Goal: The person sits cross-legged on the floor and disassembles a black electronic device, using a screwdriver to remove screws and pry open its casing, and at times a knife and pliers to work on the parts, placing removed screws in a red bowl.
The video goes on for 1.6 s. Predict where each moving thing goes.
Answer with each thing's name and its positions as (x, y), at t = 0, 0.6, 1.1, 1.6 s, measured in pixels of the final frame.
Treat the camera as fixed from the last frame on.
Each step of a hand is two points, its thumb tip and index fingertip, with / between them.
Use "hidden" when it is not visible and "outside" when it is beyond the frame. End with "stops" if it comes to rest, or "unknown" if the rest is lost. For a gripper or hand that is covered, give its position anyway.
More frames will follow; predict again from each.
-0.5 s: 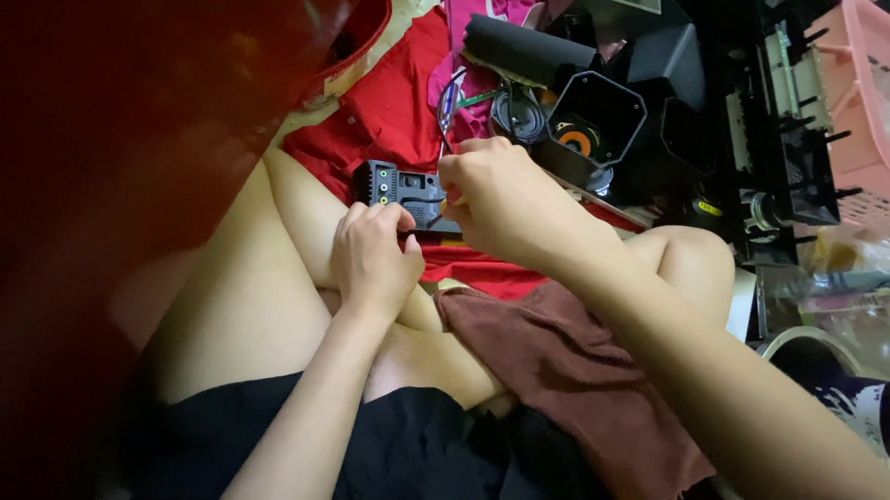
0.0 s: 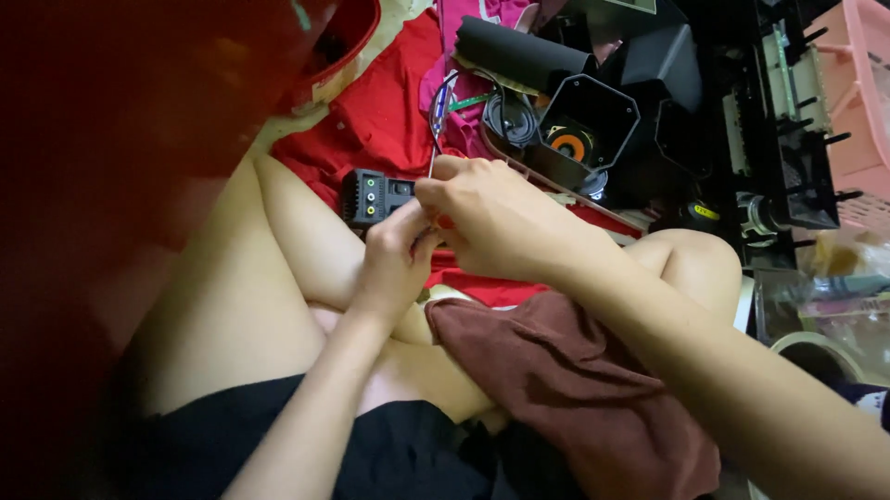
yellow-handled screwdriver: (444, 221) (435, 212) (433, 206) (460, 202)
left hand: (438, 233)/(445, 219) (426, 230)/(444, 209) (437, 234)/(438, 221) (418, 230)/(436, 205)
right hand: (443, 235)/(433, 214) (426, 228)/(453, 211) (440, 236)/(435, 222) (426, 227)/(430, 206)

